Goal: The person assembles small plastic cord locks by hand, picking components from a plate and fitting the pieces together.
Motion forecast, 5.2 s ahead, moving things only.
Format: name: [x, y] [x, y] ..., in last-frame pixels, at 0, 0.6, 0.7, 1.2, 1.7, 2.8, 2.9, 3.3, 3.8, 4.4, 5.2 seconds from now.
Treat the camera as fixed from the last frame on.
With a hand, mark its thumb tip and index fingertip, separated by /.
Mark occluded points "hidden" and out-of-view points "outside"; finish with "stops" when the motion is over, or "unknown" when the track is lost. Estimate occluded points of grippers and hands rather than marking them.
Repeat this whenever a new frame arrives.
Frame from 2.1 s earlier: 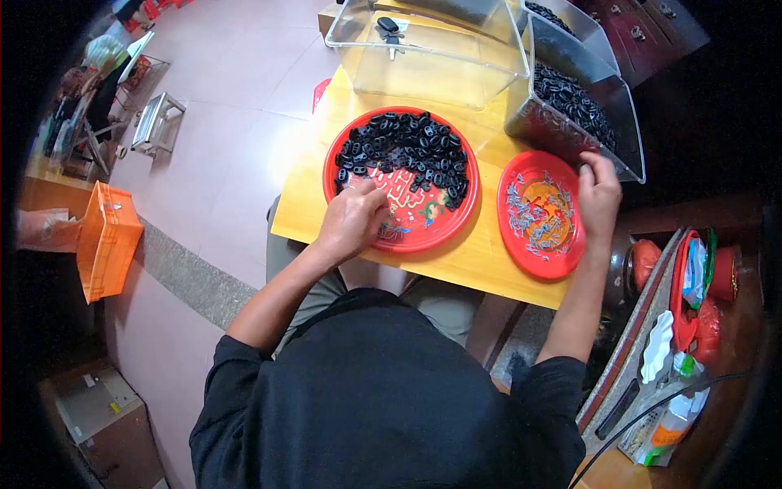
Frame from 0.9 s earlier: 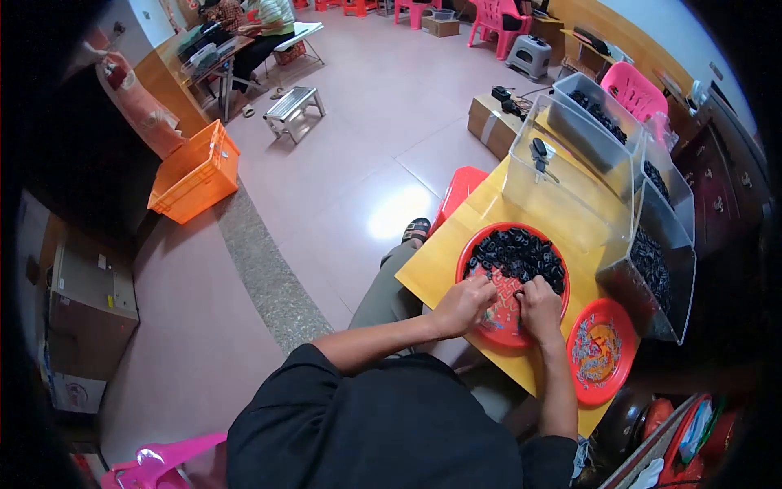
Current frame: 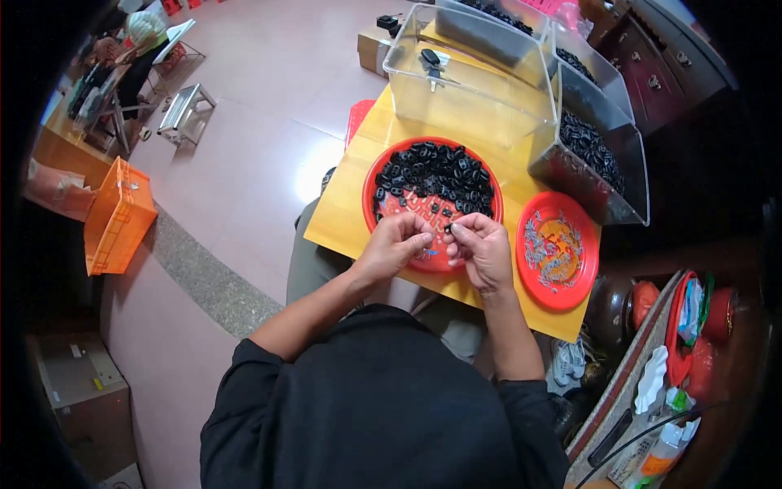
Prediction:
small black cord lock plunger: [448, 229] [438, 238] [439, 238] [441, 240] [439, 241] [440, 243] [438, 244] [450, 241] [446, 248] [441, 253] [475, 249]
left hand: [430, 236]/[430, 237] [432, 236]/[433, 237] [433, 236]/[433, 237] [436, 244]/[436, 245] [436, 244]/[435, 248] [437, 244]/[435, 248] [435, 245]/[432, 248] [433, 232]/[437, 247] [435, 240]/[433, 252] [433, 254]/[426, 257] [404, 175]/[398, 169]
right hand: [455, 224]/[455, 224] [442, 237]/[441, 233] [444, 239]/[442, 236] [447, 239]/[447, 242] [446, 240]/[447, 246] [445, 244]/[446, 251] [442, 246]/[443, 252] [454, 243]/[456, 248] [464, 244]/[452, 242] [444, 253]/[443, 260] [481, 249]/[478, 249]

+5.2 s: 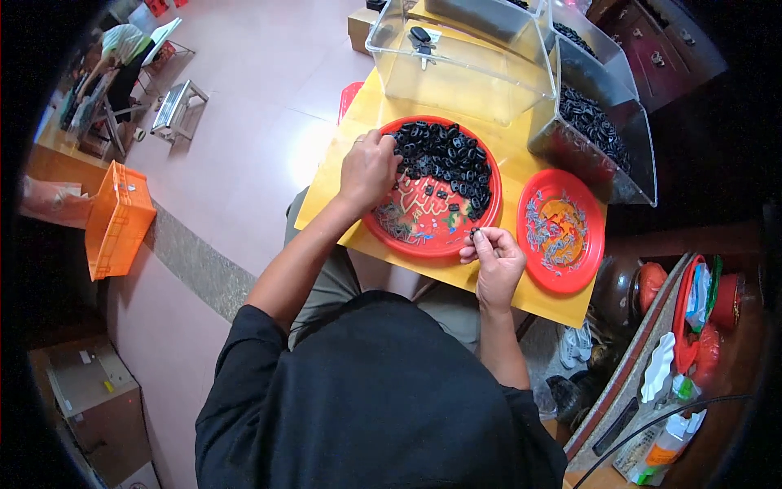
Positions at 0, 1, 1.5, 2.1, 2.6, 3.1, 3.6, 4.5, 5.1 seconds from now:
small black cord lock plunger: [473, 232] [471, 226] [473, 228] [472, 226] [466, 224] [450, 224] [448, 223] [437, 249] hidden
black oval cord lock housing: hidden [416, 202] [425, 212] [425, 218] [427, 222] [429, 217] [432, 222] [435, 250] [435, 260]
left hand: [396, 156]/[389, 150] [418, 198]/[426, 194] [420, 208]/[431, 200] [420, 216]/[430, 208] [420, 222]/[426, 219] [418, 221]/[423, 218] [424, 225]/[429, 223] [429, 251]/[424, 253] [429, 264]/[426, 266]
right hand: [479, 231]/[477, 232] [476, 228]/[473, 228] [479, 228]/[476, 228] [478, 226]/[475, 226] [472, 224]/[471, 225] [456, 225]/[456, 227] [452, 224]/[453, 228] [436, 258]/[433, 238] [431, 266]/[433, 252]

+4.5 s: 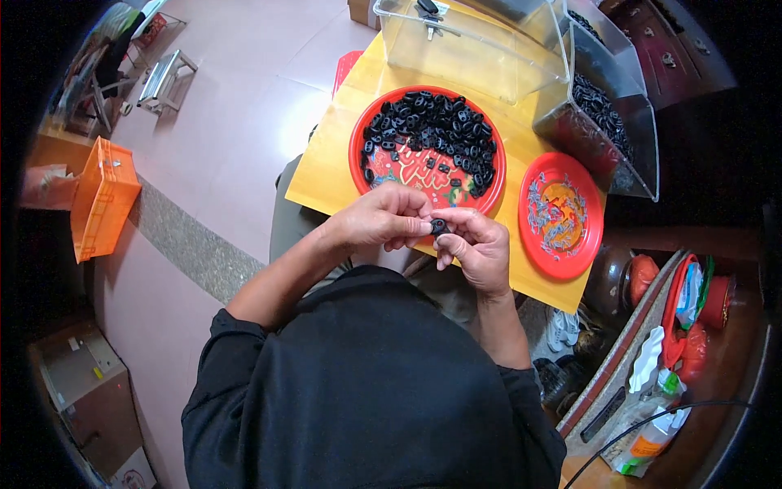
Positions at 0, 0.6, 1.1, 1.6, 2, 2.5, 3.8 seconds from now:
small black cord lock plunger: [395, 156] [395, 156] [395, 156] [412, 162] [427, 167] [447, 174] [448, 198]
left hand: [432, 228]/[426, 230] [431, 242]/[428, 243] [382, 155]/[380, 151] [400, 155]/[396, 150] [403, 156]/[397, 149] [441, 177]/[444, 169] [441, 195]/[433, 195]
right hand: [439, 236]/[436, 214] [433, 244]/[435, 229] [622, 148]/[626, 136] [550, 156]/[558, 146] [482, 175]/[488, 162] [454, 185]/[453, 180] [451, 199]/[452, 200]

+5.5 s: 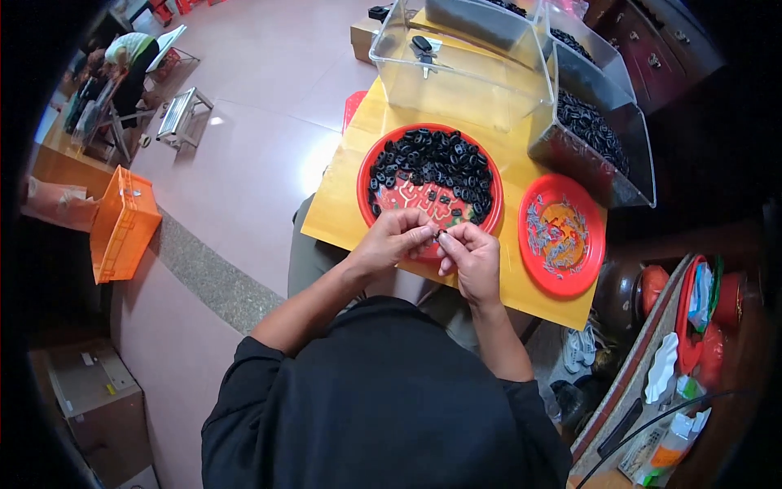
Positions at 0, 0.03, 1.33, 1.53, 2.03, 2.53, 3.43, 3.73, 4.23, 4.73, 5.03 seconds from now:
small black cord lock plunger: [439, 232] [439, 233] [448, 233] [452, 231] [475, 232] [476, 229] [439, 227] [438, 231] [432, 233] stops
left hand: [433, 226]/[433, 236] [433, 227]/[433, 237] [442, 232]/[438, 237] [442, 235]/[438, 237] [368, 180]/[364, 179] [393, 184]/[386, 180] [426, 246]/[424, 249] stops
right hand: [445, 234]/[442, 238] [445, 235]/[442, 239] [448, 235]/[449, 241] [450, 235]/[450, 241] [480, 233]/[480, 237] [480, 232]/[478, 236] [447, 229]/[442, 224] [447, 233]/[440, 227] [442, 234]/[439, 233] [440, 236]/[446, 246] [438, 238]/[445, 247]

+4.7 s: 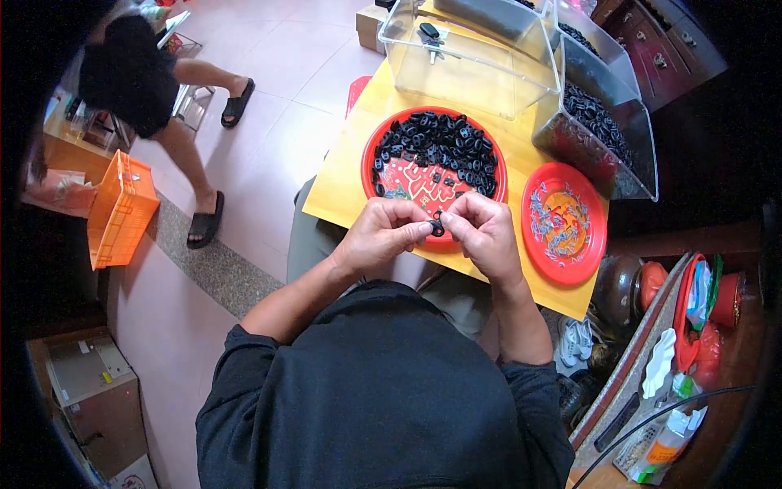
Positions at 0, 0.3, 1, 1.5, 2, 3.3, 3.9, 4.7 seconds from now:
black oval cord lock housing: [436, 227] [434, 227] [438, 222] [439, 230] [520, 205] [549, 204] [636, 147] hidden
small black cord lock plunger: [436, 177] [436, 177] [436, 177] [436, 177] [436, 177] [436, 177] [439, 184] [443, 192]
left hand: [431, 226]/[430, 232] [428, 225]/[427, 233] [429, 221]/[427, 229] [435, 229]/[432, 237] [416, 217]/[419, 217] [378, 179]/[376, 177] [424, 182]/[418, 177] [439, 196]/[433, 193]
right hand: [446, 216]/[451, 226] [444, 218]/[450, 228] [429, 239]/[437, 204] [434, 240]/[438, 213] [515, 210]/[523, 194] [547, 204]/[552, 201] [639, 140]/[640, 141] [459, 197]/[460, 195]

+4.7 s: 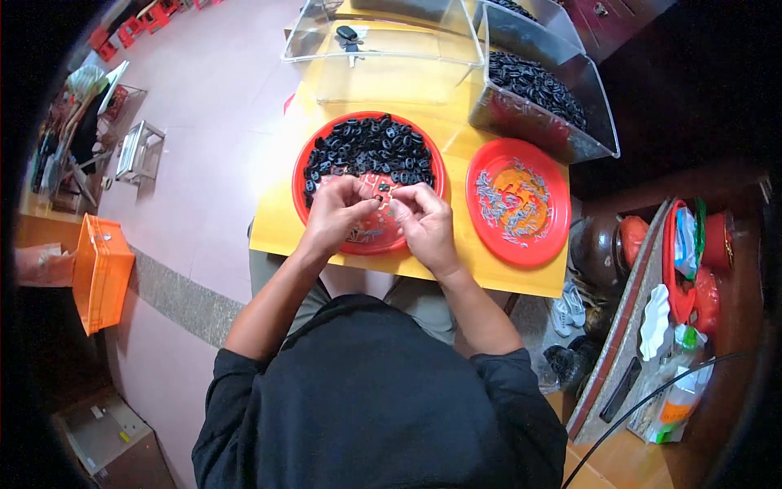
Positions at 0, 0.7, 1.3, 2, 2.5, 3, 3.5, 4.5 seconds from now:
small black cord lock plunger: [380, 199] [421, 206] [421, 218] [403, 221] [386, 218] stops
left hand: [376, 204]/[369, 202] [300, 212]/[300, 208] [347, 203]/[343, 199] [353, 212]/[349, 201] [354, 208]/[347, 206] [376, 221]/[376, 223] stops
right hand: [395, 202]/[396, 199] [427, 204]/[425, 202] [426, 220]/[427, 215] [409, 224]/[409, 221] [392, 221]/[392, 221] stops

